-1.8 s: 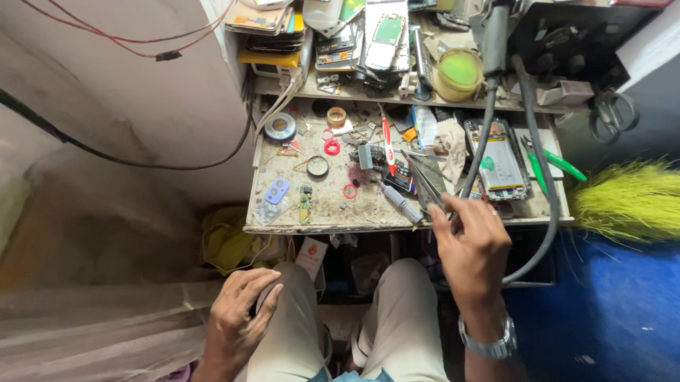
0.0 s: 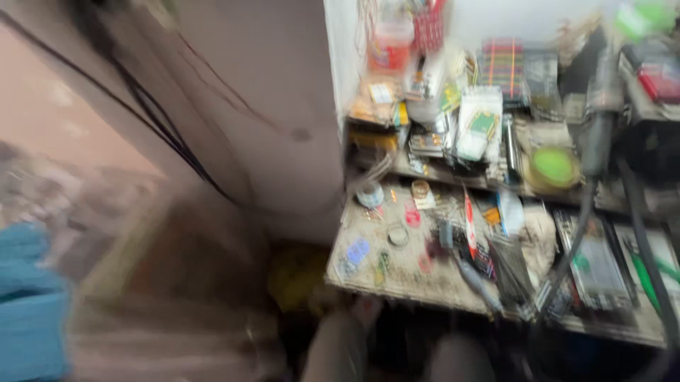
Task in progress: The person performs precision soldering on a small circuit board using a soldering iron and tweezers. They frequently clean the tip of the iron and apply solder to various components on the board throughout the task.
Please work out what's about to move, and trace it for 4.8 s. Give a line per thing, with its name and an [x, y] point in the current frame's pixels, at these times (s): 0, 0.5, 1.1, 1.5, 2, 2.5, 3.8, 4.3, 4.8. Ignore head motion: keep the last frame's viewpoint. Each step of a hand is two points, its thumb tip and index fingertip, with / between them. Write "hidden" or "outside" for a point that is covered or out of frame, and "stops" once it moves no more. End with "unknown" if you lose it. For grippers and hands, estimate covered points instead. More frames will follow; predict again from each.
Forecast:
blue-handled soldering iron: hidden [235, 214] [529, 340] [510, 346] [512, 352] [465, 295] [479, 280] [459, 275] [440, 247]
round blue and white solder spool: [369, 194] [369, 194] [369, 194] [369, 194] [390, 218] [372, 256] [384, 257] [394, 300] [376, 260]
left hand: [427, 327]/[422, 319] [409, 347]/[396, 343] outside [387, 241]/[374, 225] [401, 224]/[377, 203] [379, 267]/[363, 232] [391, 271]/[382, 242] [390, 322]/[402, 275] [378, 279]/[384, 240]
right hand: [432, 367]/[434, 365] outside [534, 380]/[543, 359] [529, 372]/[529, 342] [528, 378]/[525, 349] [445, 310]/[440, 293] [442, 294]/[455, 280] [426, 303]/[439, 288] [428, 271]/[428, 261]

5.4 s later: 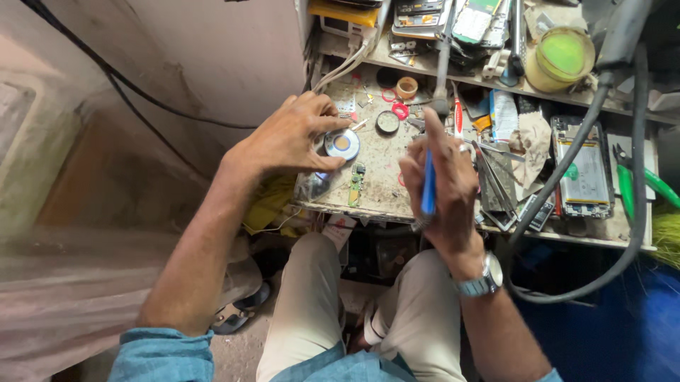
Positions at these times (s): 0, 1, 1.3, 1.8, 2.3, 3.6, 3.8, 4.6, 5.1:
blue-handled soldering iron: [437, 122] [397, 184] [394, 183] [392, 183] [399, 183] [417, 236] stops
left hand: [341, 166]/[351, 123] [342, 167]/[344, 141] [343, 167]/[344, 140] [343, 166]/[344, 141] [345, 174]/[340, 144] [353, 227]/[347, 211] [354, 226]/[348, 210] stops
right hand: [404, 156]/[429, 115] [394, 188]/[401, 168] [390, 187]/[396, 169] [386, 186]/[394, 167] [395, 188]/[402, 171] [414, 242]/[419, 225] [414, 241]/[418, 225] stops

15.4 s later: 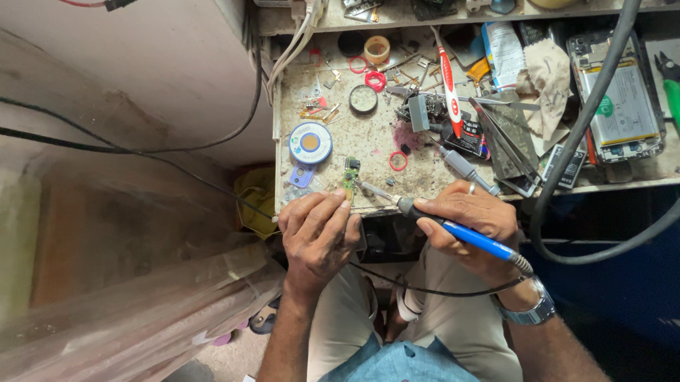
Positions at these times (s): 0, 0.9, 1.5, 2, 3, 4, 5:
blue-handled soldering iron: [422, 215] [419, 216] [421, 219] [421, 216] [421, 217] [430, 212] [543, 215]
left hand: [355, 215]/[347, 205] [355, 214]/[347, 205] [355, 215]/[347, 206] [355, 215]/[347, 206] [354, 215]/[347, 205] [353, 215]/[346, 205] [390, 185]/[383, 177]
right hand: [422, 220]/[421, 203] [419, 224]/[419, 204] [419, 227]/[418, 205] [420, 224]/[417, 203] [421, 223]/[420, 204] [431, 219]/[430, 201] [560, 233]/[548, 201]

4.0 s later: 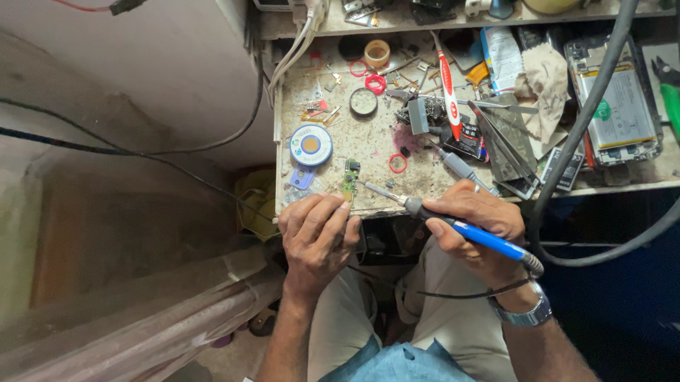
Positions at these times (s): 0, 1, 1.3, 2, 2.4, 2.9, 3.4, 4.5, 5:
blue-handled soldering iron: [430, 214] [542, 219] [552, 175] [549, 169] [487, 254] [491, 255] [452, 97] [424, 77] [428, 201]
metal tweezers: [503, 143] [503, 143] [503, 143] [465, 222] [443, 269] [445, 268] [406, 115] [386, 97] [407, 212]
left hand: [355, 216]/[348, 206] [391, 187]/[385, 180] [385, 193]/[381, 178] [430, 263]/[424, 246] [434, 267]/[437, 247] [410, 269]/[424, 234] [353, 150]/[342, 121] [367, 114]/[340, 73] [393, 202]/[397, 172]
right hand: [432, 221]/[431, 203] [559, 237]/[547, 205] [521, 180]/[527, 168] [507, 181]/[523, 174] [445, 273]/[476, 260] [446, 277]/[471, 268] [419, 128]/[433, 118] [399, 101]/[405, 93] [411, 217]/[402, 211]

